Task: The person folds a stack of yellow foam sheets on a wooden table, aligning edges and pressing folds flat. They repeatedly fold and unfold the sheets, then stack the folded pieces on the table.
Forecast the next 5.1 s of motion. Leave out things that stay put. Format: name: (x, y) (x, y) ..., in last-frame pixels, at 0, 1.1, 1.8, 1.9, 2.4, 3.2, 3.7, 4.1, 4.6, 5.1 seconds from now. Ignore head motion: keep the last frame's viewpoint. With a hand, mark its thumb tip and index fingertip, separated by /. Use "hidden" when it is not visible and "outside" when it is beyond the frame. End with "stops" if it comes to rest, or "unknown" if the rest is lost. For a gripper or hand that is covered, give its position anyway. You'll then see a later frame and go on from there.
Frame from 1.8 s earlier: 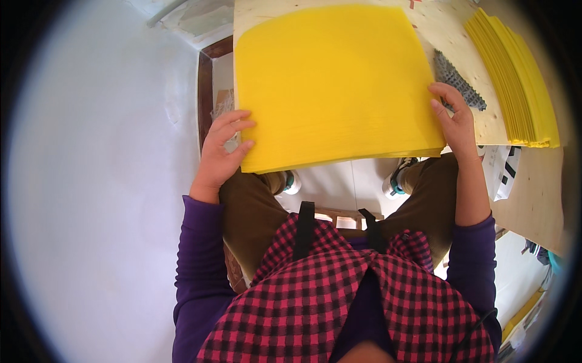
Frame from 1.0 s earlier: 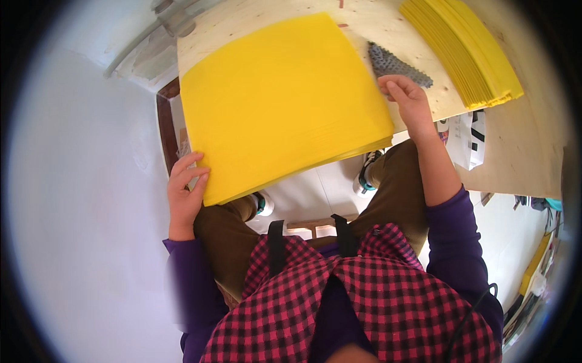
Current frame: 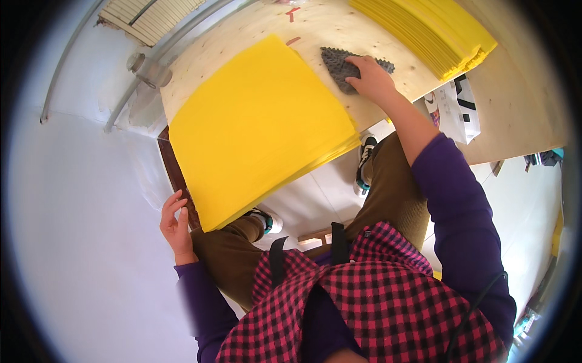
stack of flat yellow foam sheets: (257, 130) (256, 121) (252, 122) (257, 125) (257, 125) (257, 125) (265, 121) stops
left hand: (186, 208)/(186, 201) (304, 115)/(301, 94) (302, 118)/(299, 96) (276, 113)/(272, 92) (134, 168)/(148, 155) (142, 152)/(162, 140) (157, 138)/(177, 120) (217, 121)/(223, 100) (326, 129)/(323, 102) (326, 130)/(322, 101)
right hand: (350, 73)/(349, 62) (339, 100)/(329, 86) (349, 106)/(341, 94) (351, 103)/(345, 90) (358, 95)/(346, 85) (360, 92)/(345, 85) (344, 117)/(334, 100) (352, 96)/(347, 79) (351, 77)/(352, 69) (342, 122)/(344, 111)

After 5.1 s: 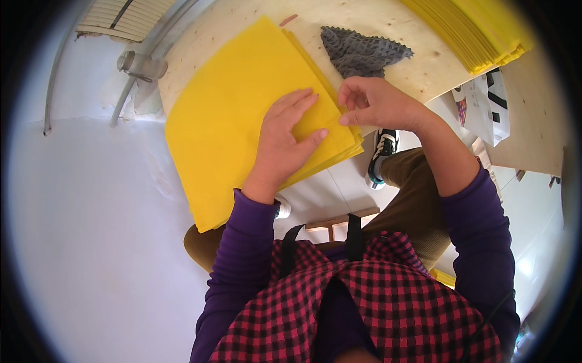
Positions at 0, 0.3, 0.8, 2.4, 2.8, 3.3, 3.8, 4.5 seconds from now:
right hand: (343, 122)/(347, 107) (341, 130)/(347, 116) (344, 126)/(345, 115) (340, 104)/(337, 98) (331, 105)/(334, 104) (332, 89)/(334, 88) (357, 57)/(361, 56) (336, 119)/(337, 111)

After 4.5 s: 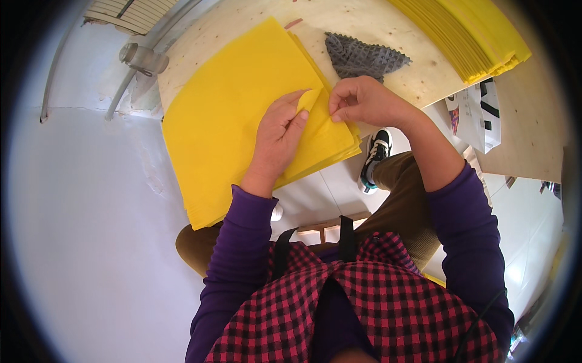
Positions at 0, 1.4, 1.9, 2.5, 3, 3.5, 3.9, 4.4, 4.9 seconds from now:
left hand: (306, 113)/(307, 109) (310, 134)/(314, 98) (307, 133)/(314, 98) (307, 129)/(313, 100) (303, 126)/(310, 100) (309, 133)/(314, 101) (311, 143)/(314, 93) (298, 130)/(302, 88) (298, 128)/(303, 87)
right hand: (336, 120)/(337, 113) (327, 107)/(329, 105) (325, 108)/(328, 104) (325, 104)/(327, 100) (342, 128)/(339, 118) (333, 119)/(336, 111) (327, 113)/(331, 107) (346, 127)/(341, 116) (343, 100)/(341, 92)

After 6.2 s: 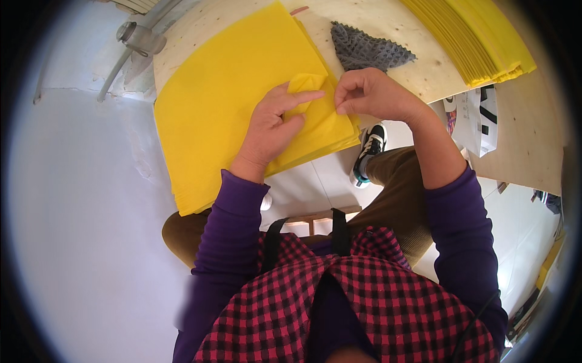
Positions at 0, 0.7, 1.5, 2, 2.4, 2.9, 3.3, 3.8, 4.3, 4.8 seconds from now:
left hand: (299, 120)/(320, 97) (313, 128)/(321, 90) (304, 122)/(315, 86) (308, 125)/(311, 81) (311, 121)/(302, 68) (308, 117)/(296, 67) (306, 121)/(290, 68) (286, 136)/(302, 117) (283, 129)/(298, 110) (283, 127)/(294, 108)
right hand: (343, 113)/(342, 107) (333, 103)/(337, 99) (329, 99)/(332, 97) (325, 99)/(325, 97) (320, 92)/(321, 101) (318, 87)/(311, 99) (314, 71)/(309, 93) (319, 61)/(309, 78) (362, 63)/(363, 57) (353, 110)/(347, 98)

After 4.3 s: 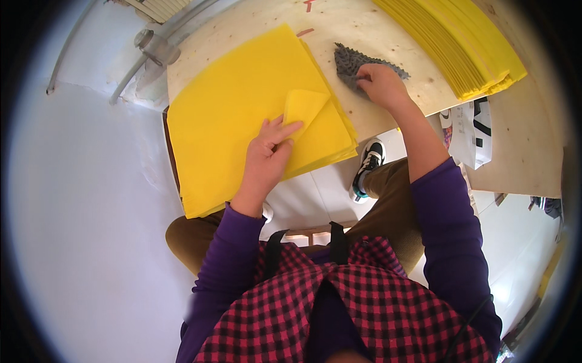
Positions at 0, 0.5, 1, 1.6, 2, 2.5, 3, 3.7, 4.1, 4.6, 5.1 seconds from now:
left hand: (287, 141)/(301, 124) (287, 139)/(298, 122) (303, 153)/(303, 124) (288, 141)/(284, 107) (286, 141)/(297, 119) (306, 158)/(307, 128) (294, 145)/(299, 129) (292, 143)/(295, 128) (295, 144)/(295, 126) (288, 140)/(286, 112) (296, 148)/(303, 129)
right hand: (361, 82)/(362, 77) (350, 125)/(345, 114) (334, 116)/(337, 114) (346, 128)/(341, 117) (337, 122)/(339, 118) (331, 118)/(335, 114) (342, 114)/(340, 107) (340, 128)/(342, 124) (337, 124)/(339, 120) (334, 120)/(336, 114) (330, 116)/(333, 112)

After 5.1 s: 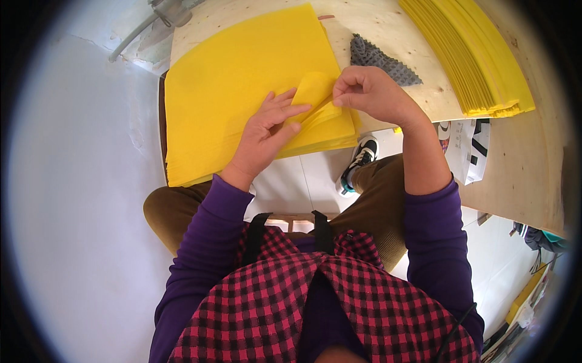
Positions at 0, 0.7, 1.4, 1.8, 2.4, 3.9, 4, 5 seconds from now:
stack of flat yellow foam sheets: (261, 91) (260, 91) (261, 92) (262, 92) (264, 91) (245, 90) (245, 90) (231, 95)
left hand: (297, 128)/(308, 109) (298, 126)/(297, 119) (298, 125)/(296, 118) (297, 126)/(297, 119) (305, 137)/(303, 121) (296, 132)/(301, 99) (292, 132)/(297, 100) (181, 145)/(166, 126)
right hand: (338, 102)/(342, 98) (352, 117)/(350, 108) (348, 118)/(350, 113) (346, 112)/(348, 109) (338, 102)/(343, 99) (330, 113)/(317, 96) (330, 112)/(318, 97) (339, 90)/(328, 79)

